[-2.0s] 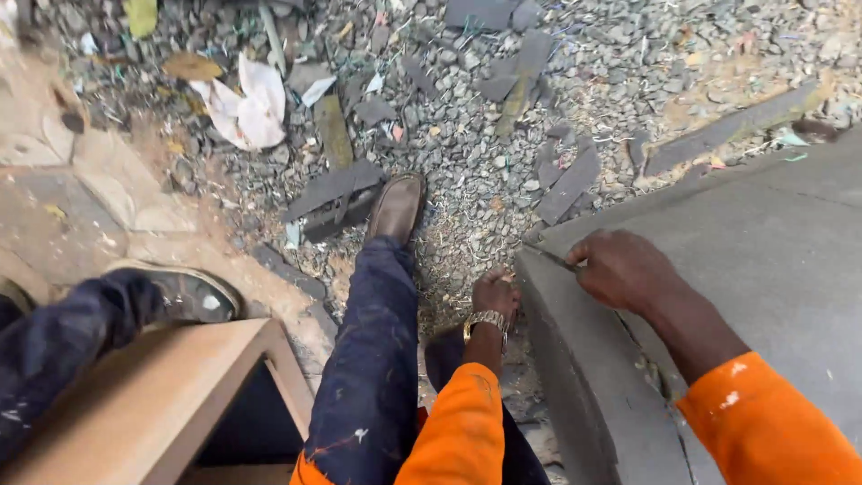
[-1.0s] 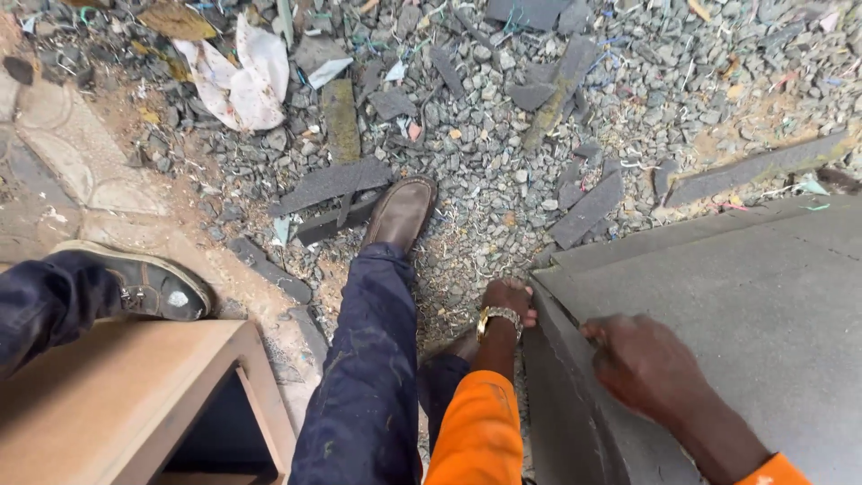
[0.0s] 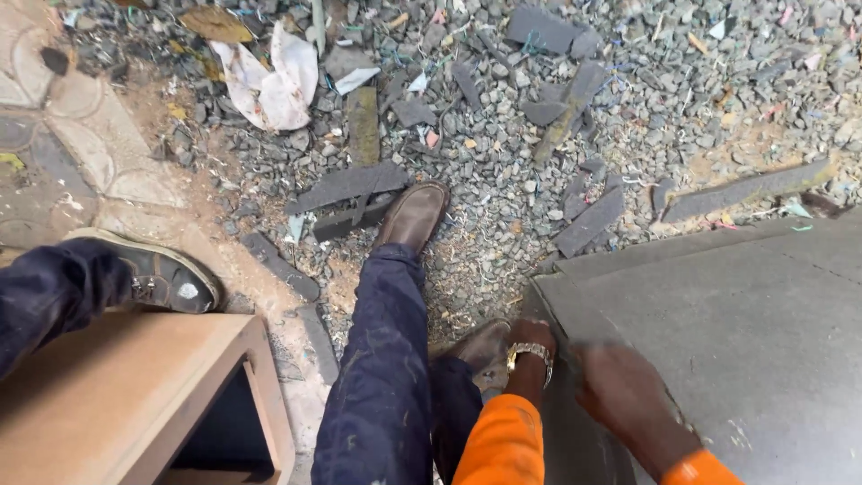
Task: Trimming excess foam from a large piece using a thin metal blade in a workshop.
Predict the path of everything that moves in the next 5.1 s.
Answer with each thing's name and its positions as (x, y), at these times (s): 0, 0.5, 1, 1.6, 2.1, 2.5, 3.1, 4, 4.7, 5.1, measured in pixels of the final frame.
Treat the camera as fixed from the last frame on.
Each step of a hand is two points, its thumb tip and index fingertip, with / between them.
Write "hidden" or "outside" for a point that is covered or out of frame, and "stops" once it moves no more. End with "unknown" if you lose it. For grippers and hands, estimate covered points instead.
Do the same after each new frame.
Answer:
thin metal blade: (559, 330) (556, 328) (552, 326) (614, 412) (630, 452) (606, 411) (606, 411) (606, 412) (590, 374) (583, 369)
left hand: (559, 320)/(557, 322) (564, 325)/(563, 327) (546, 331)/(547, 333) (586, 376)/(587, 389) (585, 376)/(583, 380) (580, 376)/(580, 380) (580, 339)/(564, 376) (567, 367)/(555, 328) (571, 358)/(546, 316) (560, 360)/(548, 313)
right hand: (590, 388)/(576, 369) (588, 392)/(587, 375) (581, 390)/(588, 381) outside outside (638, 481)/(653, 484) unknown

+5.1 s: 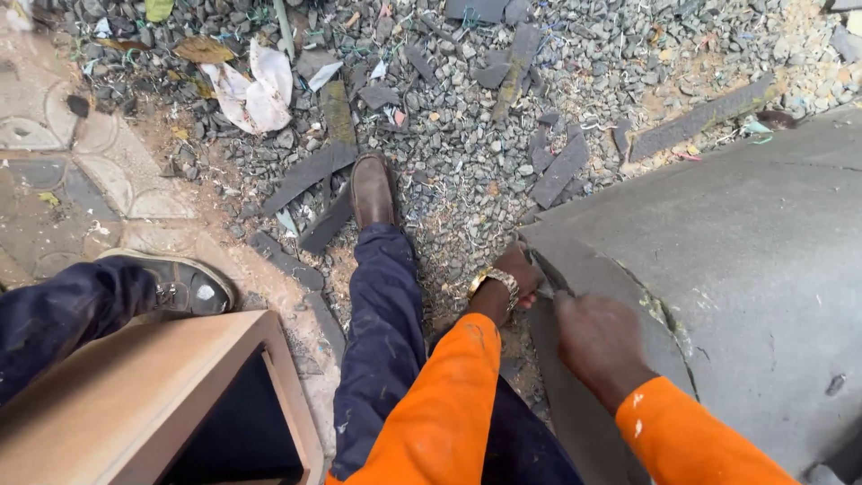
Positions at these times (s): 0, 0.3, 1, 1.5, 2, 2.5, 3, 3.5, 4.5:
thin metal blade: (550, 272) (575, 318) (535, 258) (541, 267) (579, 315) (532, 257) (525, 248) (568, 277) (533, 261)
short grey foam sliver: (533, 276) (525, 284) (487, 257) stops
left hand: (536, 280)/(522, 246) (520, 287)/(517, 280) (549, 280)/(551, 288) (550, 289)/(554, 286) (552, 292)/(559, 302) (547, 278)/(543, 278) (568, 279)/(566, 284) (547, 294)/(542, 306) (517, 272)/(536, 287)
right hand: (585, 335)/(575, 324) (630, 397)/(611, 376) (578, 303)/(571, 309) (585, 321)/(578, 324) (645, 373)/(610, 339) (574, 297)/(569, 292) (564, 290)/(561, 291) (653, 300)/(620, 285) (578, 255)/(577, 254)

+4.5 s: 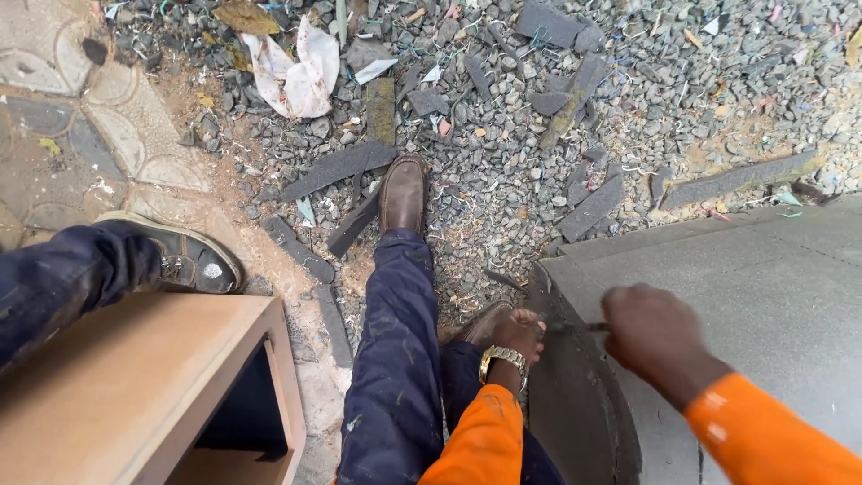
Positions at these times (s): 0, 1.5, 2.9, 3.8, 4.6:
thin metal blade: (575, 327) (656, 388) (574, 254) (580, 260) (596, 276)
left hand: (538, 309)/(554, 326) (620, 351)/(610, 327) (526, 266)/(521, 280) (522, 261)/(510, 264) (523, 259)/(513, 267)
right hand: (623, 334)/(622, 332) outside (618, 250)/(605, 250) (609, 264)/(598, 259) (633, 282)/(619, 278)

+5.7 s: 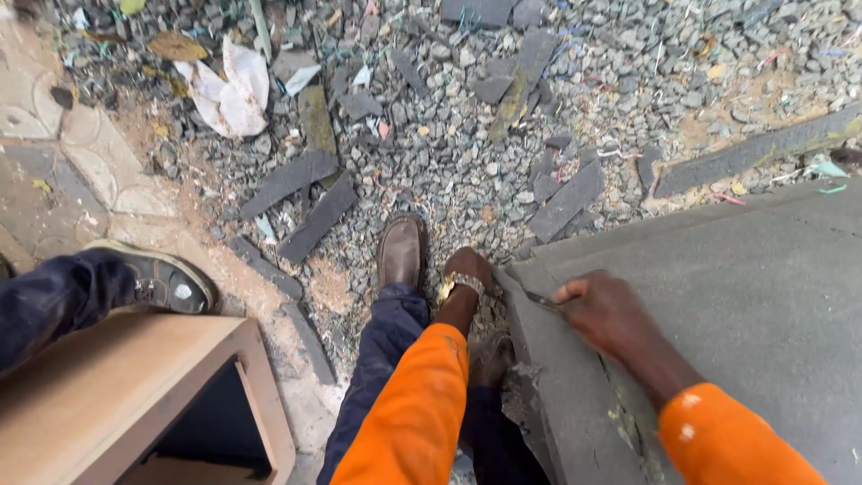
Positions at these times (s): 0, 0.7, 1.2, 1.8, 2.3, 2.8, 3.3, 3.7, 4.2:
thin metal blade: (536, 298) (581, 349) (576, 365) (557, 370) (561, 386) (558, 412) (529, 411) outside outside
long grey foam strip: (509, 283) (505, 289) (500, 294) (490, 297) (484, 301) (481, 305) (476, 295) (558, 358) (539, 367)
left hand: (487, 267)/(467, 271) (470, 280)/(458, 274) (446, 281)/(434, 266) (424, 283)/(421, 267) (415, 268)/(415, 252) (403, 271)/(390, 255) (396, 211)/(382, 208) (495, 357)/(437, 323) outside
right hand: (567, 312)/(558, 305) (630, 364)/(609, 358) (631, 389)/(606, 377) (593, 388)/(572, 380) (609, 412)/(582, 393) (613, 453)/(585, 421) outside/(593, 451) outside outside

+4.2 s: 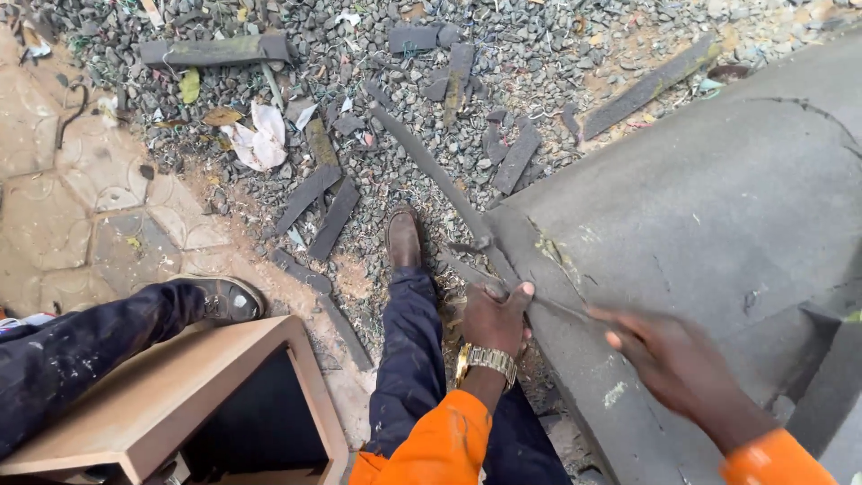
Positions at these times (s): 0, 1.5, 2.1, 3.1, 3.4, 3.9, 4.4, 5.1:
thin metal blade: (539, 299) (535, 339) (549, 357) (601, 422) (628, 448) (627, 461) (619, 465) (606, 465)
long grey foam strip: (465, 209) (508, 275) (513, 307) (546, 353) (553, 354) (551, 380) (549, 390) (558, 407)
left hand: (528, 286)/(501, 303) (528, 330)/(510, 355) (520, 335)/(512, 361) (540, 335)/(537, 356) (538, 327)/(538, 351) (539, 343)/(538, 369) (520, 343)/(524, 359) (501, 334)/(508, 353)
right hand: (611, 338)/(589, 318) (606, 392)/(602, 385) (619, 419)/(620, 422) (645, 459)/(638, 456) outside outside outside outside

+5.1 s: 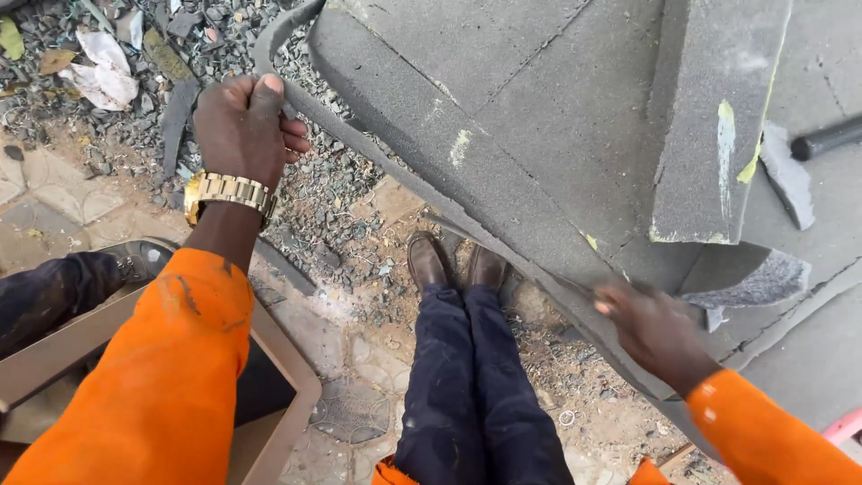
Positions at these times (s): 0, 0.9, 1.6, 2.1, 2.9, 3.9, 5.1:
thin metal blade: (525, 267) (547, 291) (645, 376) (663, 382) (670, 387) (625, 371) (560, 284)
long grey foam strip: (388, 164) (401, 166) (448, 190) (459, 235) (527, 291) (392, 178) (419, 165)
left hand: (275, 81)/(292, 103) (270, 55)/(290, 75) (283, 25)/(304, 45) (627, 378)/(601, 375) (657, 380)/(653, 410) (342, 284)/(313, 269) (541, 287)/(542, 293)
right hand: (618, 304)/(601, 302) (646, 336)/(628, 327) (706, 409)/(692, 389) (722, 416)/(706, 401) (711, 412)/(693, 396) (709, 439)/(696, 422) (617, 323)/(615, 326)

